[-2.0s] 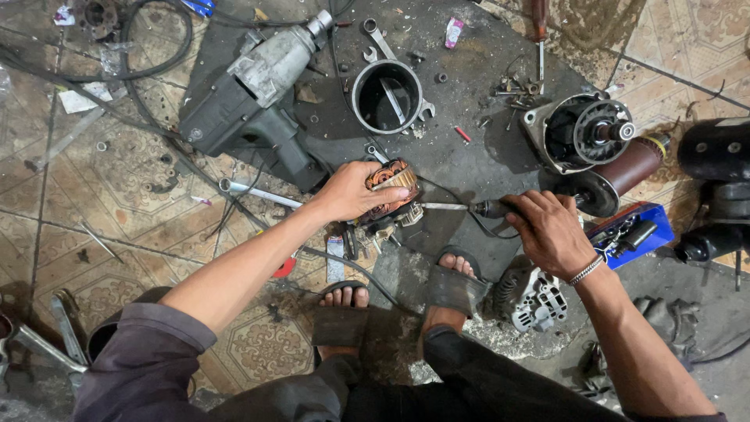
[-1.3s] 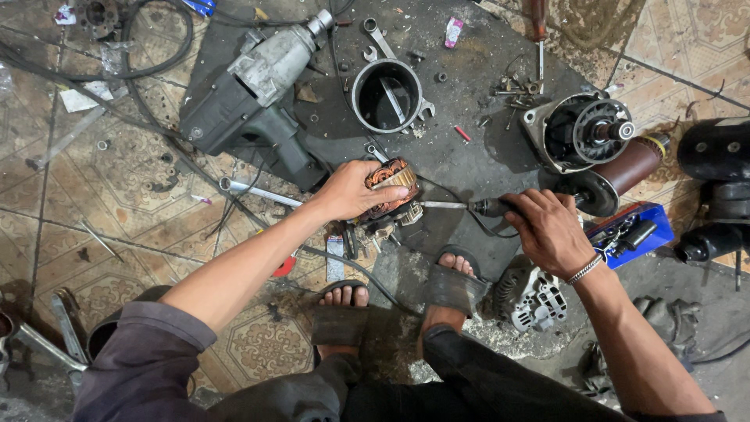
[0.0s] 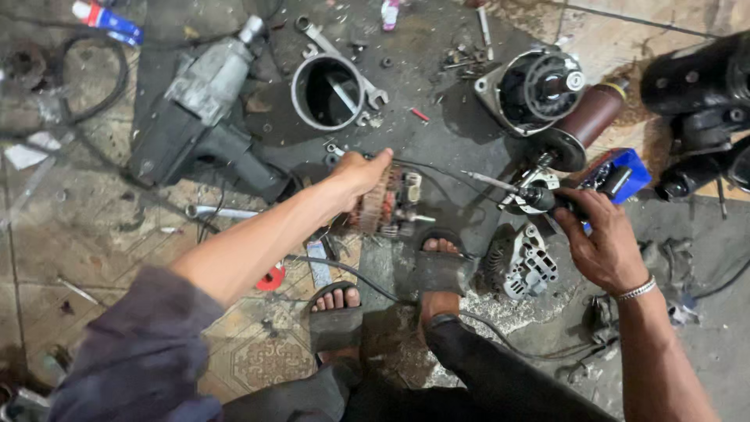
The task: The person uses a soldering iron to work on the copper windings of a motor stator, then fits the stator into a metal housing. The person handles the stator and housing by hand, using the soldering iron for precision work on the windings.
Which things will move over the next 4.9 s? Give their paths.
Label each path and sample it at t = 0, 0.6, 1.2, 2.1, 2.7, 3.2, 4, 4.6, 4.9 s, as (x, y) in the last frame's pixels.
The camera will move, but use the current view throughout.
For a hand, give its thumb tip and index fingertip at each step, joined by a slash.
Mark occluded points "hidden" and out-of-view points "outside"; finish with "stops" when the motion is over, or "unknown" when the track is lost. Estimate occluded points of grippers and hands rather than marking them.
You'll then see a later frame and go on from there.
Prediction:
copper-wound stator assembly: (382, 200) (359, 203) (363, 202) (366, 201) (377, 191) (378, 190) (380, 191) (378, 191) (369, 198)
soldering iron: (537, 197) (495, 172) (499, 188) (493, 207) (477, 212) (468, 203) (466, 199) (513, 142) (509, 131)
left hand: (392, 150)/(377, 171) (359, 207)/(369, 197) (361, 234)/(366, 215) (365, 228)/(363, 196) (381, 204)/(379, 177) (384, 200)/(379, 175) (384, 200)/(380, 178) (379, 205)/(378, 180) (369, 208)/(372, 191)
right hand: (560, 214)/(561, 194) (511, 183)/(512, 172) (515, 200)/(516, 189) (513, 222)/(516, 205) (502, 227)/(503, 203) (492, 217)/(493, 195) (490, 213)/(493, 192) (534, 163)/(542, 138) (524, 147)/(533, 130)

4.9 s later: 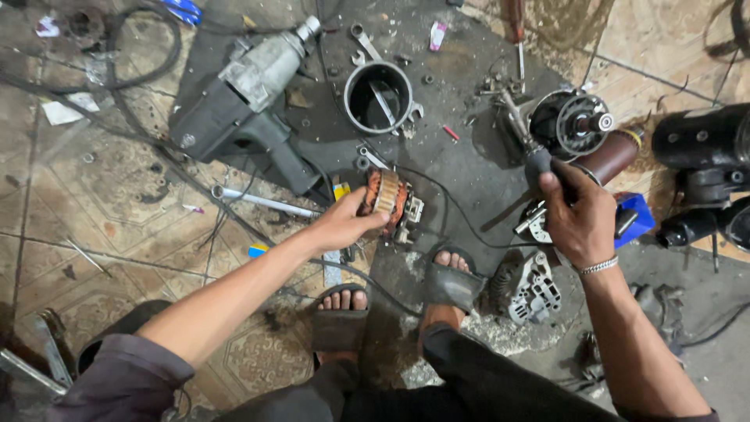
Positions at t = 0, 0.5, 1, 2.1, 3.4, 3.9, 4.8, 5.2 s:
copper-wound stator assembly: (389, 205) (376, 207) (382, 205) (389, 198) (389, 211) (381, 219) (373, 226) (373, 224)
soldering iron: (537, 159) (620, 46) (403, 108) (393, 98) stops
small thin metal blade: hidden hidden hidden hidden hidden (437, 246) (417, 232) (413, 230)
left hand: (388, 215)/(391, 199) (370, 220)/(351, 191) (375, 224)/(353, 202) (219, 196)/(221, 223) (407, 181)/(400, 191) (389, 211)/(392, 209) (381, 207)/(383, 205) (382, 206)/(385, 208)
right hand: (547, 177)/(556, 163) (600, 67)/(602, 56) (417, 146)/(422, 114) (434, 222)/(442, 227) (377, 264)/(381, 260) (436, 268)/(433, 258) (408, 242)/(413, 232) (405, 237)/(412, 233)

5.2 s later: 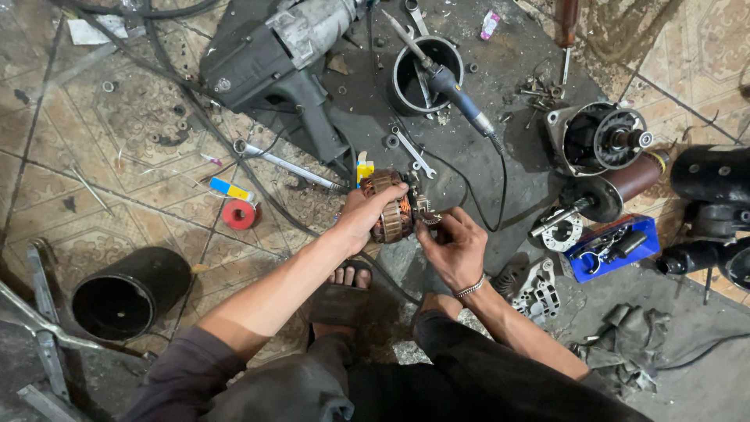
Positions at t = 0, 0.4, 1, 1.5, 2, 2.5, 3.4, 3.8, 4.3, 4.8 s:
copper-wound stator assembly: (390, 206) (390, 206) (389, 208) (382, 195) (383, 193) (380, 206) (378, 169) (380, 198) (372, 221) (362, 219)
small thin metal blade: (430, 218) (432, 210) (428, 205) (437, 229) hidden hidden (406, 220) (422, 205) (417, 215) (423, 223)
left hand: (402, 189)/(403, 192) (402, 189)/(403, 190) (403, 192)/(406, 191) (369, 179)/(383, 171) (339, 213)/(365, 141) (337, 235)/(373, 154) (355, 172)/(368, 153) (345, 185)/(379, 181) (355, 215)/(363, 204) (366, 208)/(352, 195)
right hand: (421, 223)/(429, 220) (419, 224)/(430, 217) (427, 213)/(428, 200) (443, 239)/(443, 230) (403, 268)/(396, 260) (402, 275)/(394, 262) (417, 226)/(413, 222) (428, 213)/(426, 208) (428, 220)/(423, 217) (432, 234)/(426, 226)

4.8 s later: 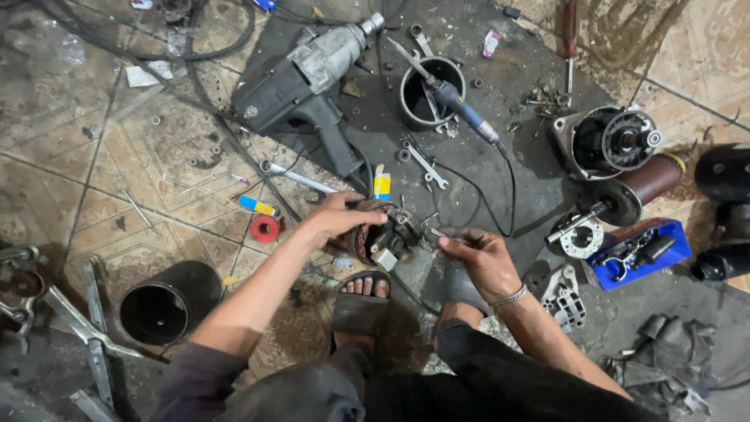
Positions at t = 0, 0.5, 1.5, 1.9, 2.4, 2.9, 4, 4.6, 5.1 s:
copper-wound stator assembly: (380, 232) (398, 218) (397, 210) stops
small thin metal blade: (438, 233) (459, 227) (427, 211) (426, 210) (421, 211) (422, 210) stops
left hand: (383, 220)/(370, 210) (380, 203)/(390, 199) (368, 194)/(407, 201) stops
right hand: (447, 243)/(442, 236) (471, 235)/(471, 227) (419, 217)/(424, 205) (419, 213)/(422, 201) (416, 218)/(421, 205) (414, 216)/(421, 206) (418, 209)/(415, 195) (420, 201)/(416, 191) (419, 210)/(417, 196)

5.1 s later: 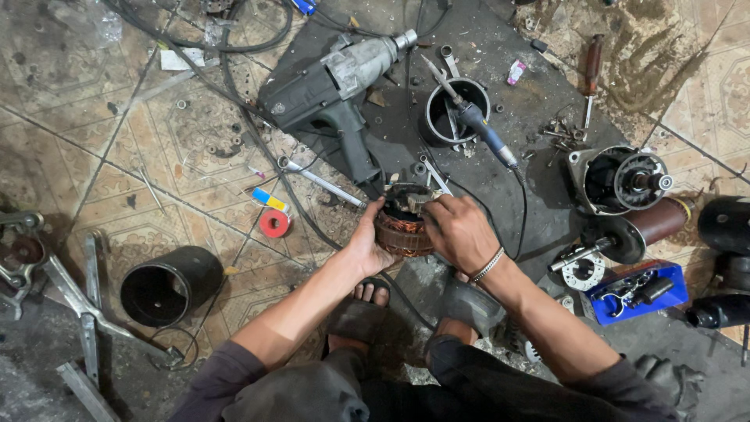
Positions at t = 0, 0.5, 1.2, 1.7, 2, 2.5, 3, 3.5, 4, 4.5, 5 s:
right hand: (428, 223)/(428, 209) (430, 230)/(434, 211) (430, 228)/(439, 212) (443, 230)/(451, 217) (439, 233)/(444, 219) (431, 227)/(436, 213) (431, 231)/(433, 217) (429, 224)/(433, 210) (430, 220)/(431, 207) (435, 224)/(428, 211) (429, 226)/(429, 213)

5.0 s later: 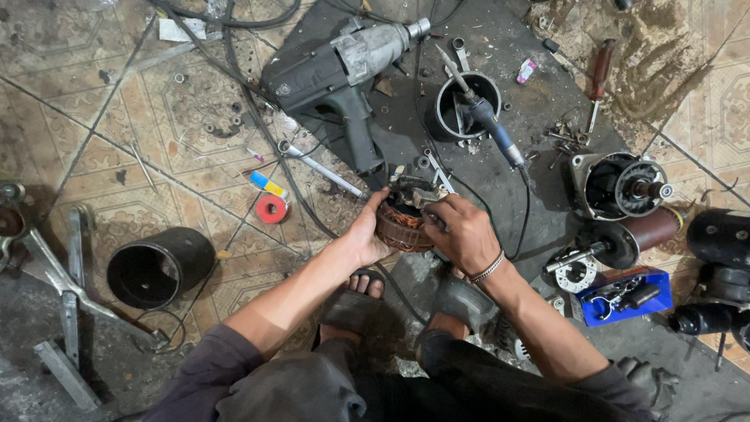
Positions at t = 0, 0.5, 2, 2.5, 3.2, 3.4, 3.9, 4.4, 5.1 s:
right hand: (429, 221)/(430, 208) (430, 222)/(439, 209) (438, 218)/(436, 207) (437, 214)/(434, 207) (437, 212)/(440, 201) (443, 221)/(445, 210) (426, 217)/(433, 210) stops

